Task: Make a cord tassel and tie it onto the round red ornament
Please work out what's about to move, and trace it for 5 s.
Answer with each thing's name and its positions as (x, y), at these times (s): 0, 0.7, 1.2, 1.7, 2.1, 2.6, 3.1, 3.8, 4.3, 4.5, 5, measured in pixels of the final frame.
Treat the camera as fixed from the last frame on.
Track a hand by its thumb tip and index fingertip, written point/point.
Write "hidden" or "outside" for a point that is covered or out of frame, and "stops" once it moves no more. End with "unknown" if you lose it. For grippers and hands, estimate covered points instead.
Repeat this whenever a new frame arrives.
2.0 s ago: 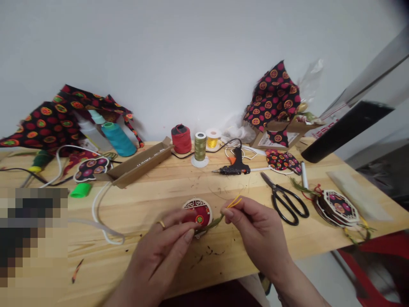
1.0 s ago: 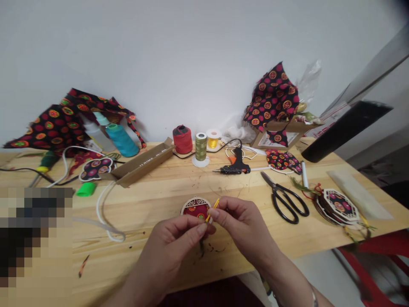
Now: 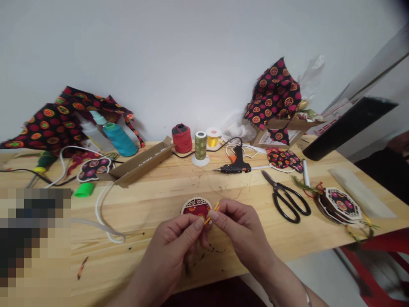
green tassel with yellow cord: (205, 223) (204, 226) (208, 222) (203, 220) (201, 219) (201, 222) (202, 218) (207, 223) (193, 215) (197, 216) (207, 238)
small white tube: (306, 173) (306, 173) (306, 173) (314, 165) (318, 161) (317, 165) (305, 172) (305, 172) hidden hidden hidden
left hand: (206, 218)/(208, 240) (207, 218)/(209, 234) (206, 220)/(206, 237) (205, 223)/(203, 236) (205, 222)/(201, 232) (205, 221)/(200, 230) (203, 213)/(207, 230) (206, 223)/(210, 244) (194, 216)/(197, 227) (198, 217)/(202, 229) (205, 232)/(210, 247)
right hand: (208, 213)/(212, 226) (210, 214)/(214, 226) (241, 192)/(236, 196) unknown

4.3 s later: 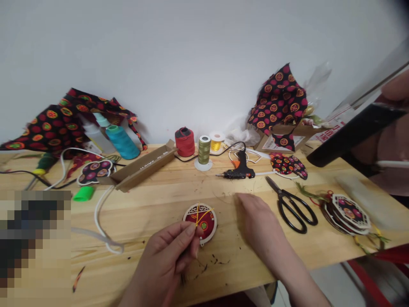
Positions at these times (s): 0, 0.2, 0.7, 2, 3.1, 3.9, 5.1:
green tassel with yellow cord: (197, 224) (201, 225) (211, 249) (208, 241) (212, 234) (237, 208) (204, 246)
left hand: (198, 225)/(201, 237) (202, 227)/(206, 240) (210, 243)/(215, 259) (204, 238)/(212, 267) (207, 245)/(213, 267) (209, 249)/(219, 269) (210, 251)/(204, 284)
right hand: (250, 213)/(236, 196) (251, 208)/(241, 195) (224, 245)/(217, 255) (207, 238)/(210, 243) (217, 216)/(220, 224) (241, 205)/(240, 210) (198, 253)/(202, 258)

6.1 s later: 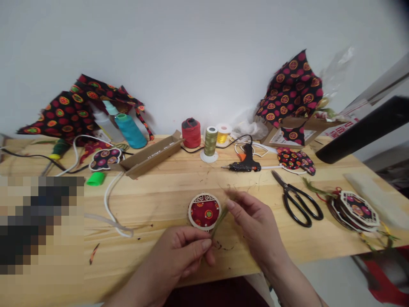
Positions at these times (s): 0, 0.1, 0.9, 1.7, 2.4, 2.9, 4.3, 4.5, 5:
green tassel with yellow cord: (217, 225) (216, 227) (210, 242) (213, 244) (213, 241) (217, 231) (194, 210) (196, 211) (200, 211)
left hand: (214, 239)/(216, 255) (213, 237)/(214, 255) (213, 237)/(222, 243) (200, 244)/(213, 227) (212, 235)/(225, 240) (215, 236)/(224, 241) (191, 214)/(192, 231) unknown
right hand: (228, 201)/(227, 198) (234, 204)/(232, 186) (218, 236)/(210, 239) (226, 234)/(218, 245) (222, 235)/(216, 244) (233, 221)/(226, 227) (226, 199)/(230, 175) (249, 190)/(244, 191) (197, 159)/(185, 156)

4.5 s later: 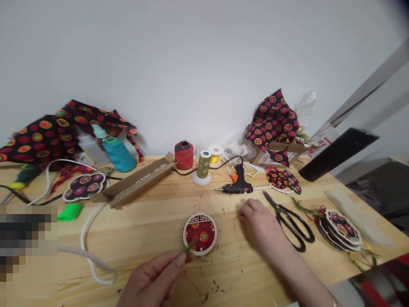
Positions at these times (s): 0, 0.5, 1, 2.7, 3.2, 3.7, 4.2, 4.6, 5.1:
green tassel with yellow cord: (192, 247) (196, 247) (200, 247) (246, 251) (247, 249) (244, 247) (229, 247) (201, 252) (190, 253)
black scissors: (287, 219) (287, 219) (285, 218) (273, 281) (275, 283) (280, 282) (297, 237) (302, 231) (303, 236)
right hand: (245, 214)/(239, 216) (193, 187)/(180, 184) (291, 226)/(288, 216) outside outside outside (290, 240)/(302, 254) (303, 235)/(315, 247) (247, 228)/(223, 206)

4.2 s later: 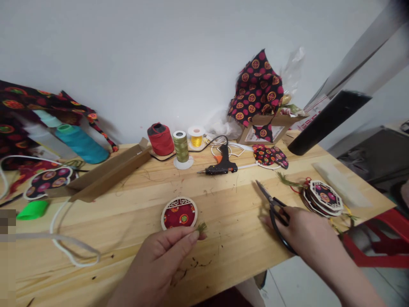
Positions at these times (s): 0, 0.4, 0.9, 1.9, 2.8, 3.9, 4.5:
green tassel with yellow cord: (201, 229) (171, 237) (156, 240) (177, 258) (182, 245) (175, 245) (165, 240)
black scissors: (276, 211) (283, 204) stops
left hand: (201, 232)/(205, 242) (167, 240)/(174, 250) (154, 243)/(155, 265) (184, 249)/(183, 274) (174, 255)/(181, 254) (177, 250)/(178, 221) (173, 238)/(181, 250)
right hand: (270, 214)/(282, 225) (284, 208)/(295, 217) (225, 208)/(199, 189) (178, 283)/(172, 226) (208, 226)/(208, 238) (175, 240)/(176, 258) (170, 242)/(171, 273)

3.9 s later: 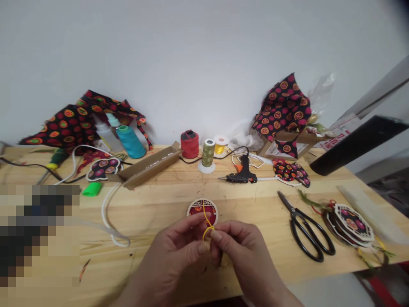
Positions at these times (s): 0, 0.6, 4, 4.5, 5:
green tassel with yellow cord: (210, 235) (205, 228) (250, 217) stops
left hand: (211, 240)/(209, 217) (207, 229)/(214, 240) unknown
right hand: (208, 232)/(208, 247) (206, 232)/(204, 259) (181, 176)/(180, 180) (189, 189)/(184, 197) (193, 153)/(189, 160)

